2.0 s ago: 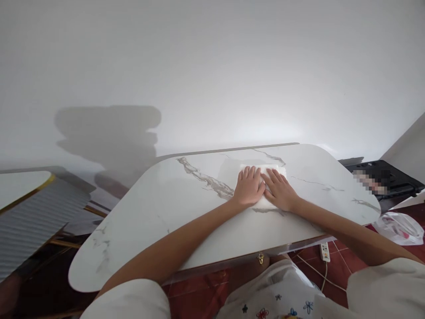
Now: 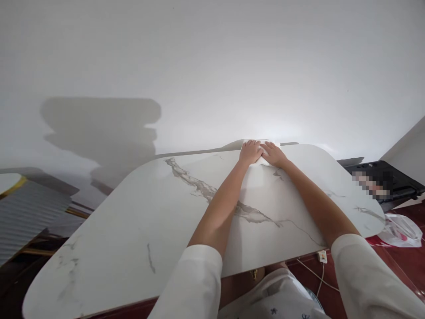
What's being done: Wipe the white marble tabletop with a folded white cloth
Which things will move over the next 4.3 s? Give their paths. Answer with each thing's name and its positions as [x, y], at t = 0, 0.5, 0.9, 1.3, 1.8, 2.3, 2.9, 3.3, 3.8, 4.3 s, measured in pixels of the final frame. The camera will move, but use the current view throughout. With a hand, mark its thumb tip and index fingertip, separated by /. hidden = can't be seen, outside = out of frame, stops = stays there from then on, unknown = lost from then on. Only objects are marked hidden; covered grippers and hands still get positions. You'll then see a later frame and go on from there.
folded white cloth: [262, 152] [266, 154] [269, 165] [276, 181] [281, 218] [297, 216] [278, 167] [269, 154] [271, 152] [277, 157]
left hand: [261, 149]/[262, 144] [265, 151]/[265, 146] [267, 162]/[267, 154] [273, 178]/[271, 167] [281, 217]/[278, 195] [298, 214]/[296, 193] [278, 165]/[278, 156] [269, 152]/[270, 147] [271, 149]/[271, 145] [276, 154]/[275, 147]
right hand: [262, 153]/[261, 144] [266, 156]/[265, 146] [269, 167]/[267, 156] [275, 185]/[272, 170] [284, 227]/[278, 201] [298, 222]/[295, 197] [278, 169]/[276, 157] [270, 157]/[268, 147] [272, 153]/[270, 144] [277, 159]/[275, 148]

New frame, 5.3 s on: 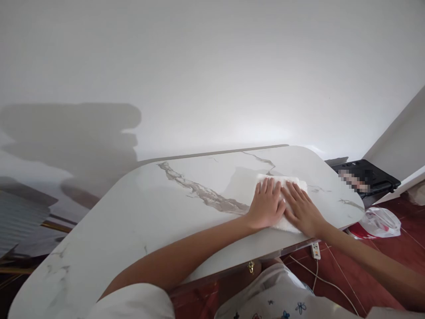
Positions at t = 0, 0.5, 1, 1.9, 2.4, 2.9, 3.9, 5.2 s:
folded white cloth: [282, 201] [289, 215] [293, 198] [272, 161] [267, 153] [274, 151] [288, 183] [294, 176]
left hand: [282, 200]/[280, 183] [293, 216]/[287, 193] [294, 198]/[292, 182] [272, 158]/[272, 152] [266, 149]/[267, 146] [274, 148]/[273, 146] [288, 181]/[286, 170] [294, 173]/[293, 165]
right hand: [283, 208]/[279, 187] [291, 223]/[287, 198] [294, 204]/[290, 185] [273, 162]/[270, 152] [268, 153]/[264, 147] [276, 152]/[272, 145] [288, 187]/[285, 172] [295, 178]/[291, 166]

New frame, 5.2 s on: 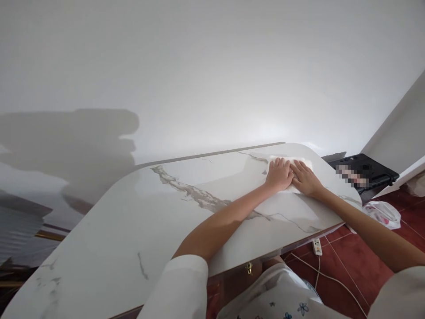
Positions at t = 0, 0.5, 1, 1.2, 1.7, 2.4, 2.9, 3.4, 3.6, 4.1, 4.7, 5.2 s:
folded white cloth: [291, 174] [276, 157] [270, 150] [274, 151] [278, 155] [296, 181] [305, 207] [308, 187] [302, 175] [291, 156] [274, 149] [282, 148]
left hand: [291, 171]/[290, 163] [275, 154]/[277, 149] [270, 148]/[271, 144] [273, 147]/[274, 144] [277, 152]/[277, 148] [296, 178]/[295, 168] [307, 208]/[304, 189] [309, 184]/[308, 174] [302, 172]/[301, 164] [290, 154]/[292, 149] [273, 146]/[275, 144] [282, 146]/[282, 143]
right hand: [292, 176]/[288, 164] [277, 158]/[275, 150] [271, 152]/[269, 144] [274, 151]/[272, 144] [279, 157]/[275, 148] [298, 184]/[294, 169] [305, 215]/[304, 191] [308, 190]/[306, 173] [302, 177]/[300, 164] [290, 158]/[289, 149] [274, 150]/[272, 142] [283, 149]/[281, 142]

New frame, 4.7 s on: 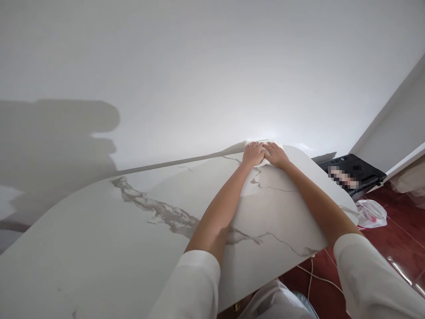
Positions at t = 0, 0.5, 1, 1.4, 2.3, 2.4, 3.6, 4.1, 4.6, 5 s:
folded white cloth: [264, 152] [274, 151] [283, 161] [294, 180] [312, 208] [317, 206] [272, 154] [268, 151] [283, 157] [301, 172]
left hand: [263, 149]/[265, 146] [273, 149]/[273, 145] [283, 159]/[283, 152] [294, 178]/[293, 168] [318, 209]/[312, 191] [321, 206]/[315, 189] [271, 151]/[272, 147] [269, 148]/[268, 145] [285, 154]/[282, 148] [304, 170]/[299, 161]
right hand: [264, 153]/[262, 144] [275, 153]/[272, 144] [285, 163]/[281, 153] [295, 184]/[292, 170] [314, 215]/[310, 193] [318, 213]/[314, 190] [272, 155]/[269, 146] [270, 152]/[267, 145] [285, 158]/[282, 149] [303, 175]/[297, 162]

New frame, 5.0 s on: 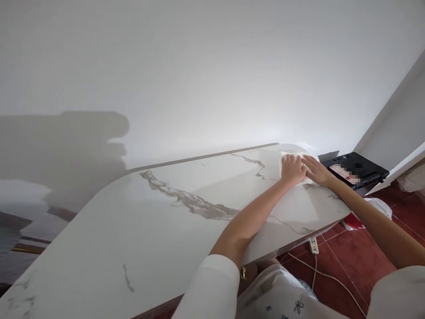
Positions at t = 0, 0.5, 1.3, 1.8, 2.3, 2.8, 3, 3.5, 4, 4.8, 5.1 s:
folded white cloth: [301, 167] [318, 190] [329, 191] [316, 171] [300, 154] [283, 149] [272, 151] [224, 161] [160, 175] [93, 216] [69, 252]
left hand: [303, 165]/[299, 158] [319, 190]/[313, 177] [333, 191]/[328, 181] [318, 167]/[315, 161] [300, 150]/[300, 147] [282, 146]/[284, 143] [270, 147]/[273, 144] [220, 158]/[224, 152] [154, 172]/[163, 164] [84, 214]/[103, 192] [51, 255]/[73, 221]
right hand: [303, 170]/[297, 159] [317, 195]/[312, 179] [332, 196]/[325, 180] [318, 173]/[314, 161] [301, 155]/[298, 147] [284, 149]/[283, 143] [272, 150]/[272, 143] [222, 161]/[222, 152] [151, 177]/[161, 165] [80, 223]/[100, 198] [44, 270]/[75, 229]

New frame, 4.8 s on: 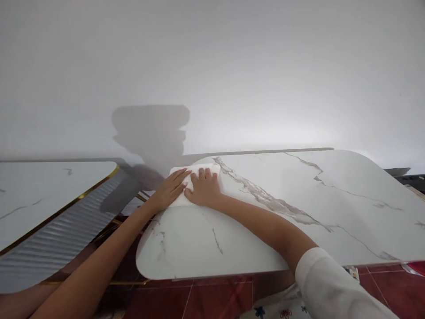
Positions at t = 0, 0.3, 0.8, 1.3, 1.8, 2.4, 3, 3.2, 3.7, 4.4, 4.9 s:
folded white cloth: [191, 184] [182, 206] [179, 234] [198, 220] [212, 182] [224, 163] [241, 159] [238, 162] [231, 181] [216, 222] [231, 227]
left hand: [187, 181]/[195, 168] [174, 205]/[184, 185] [170, 238]/[182, 213] [193, 221]/[201, 201] [208, 181]/[212, 170] [221, 160]/[225, 154] [237, 157]/[241, 151] [235, 160]/[239, 153] [227, 179]/[232, 168] [211, 223]/[216, 201] [229, 225]/[230, 204]
right hand: [186, 187]/[195, 172] [173, 214]/[184, 191] [174, 251]/[182, 218] [194, 232]/[201, 207] [207, 187]/[210, 174] [219, 162]/[223, 154] [238, 160]/[241, 152] [235, 164]/[238, 155] [228, 186]/[232, 171] [212, 234]/[216, 207] [232, 238]/[231, 210]

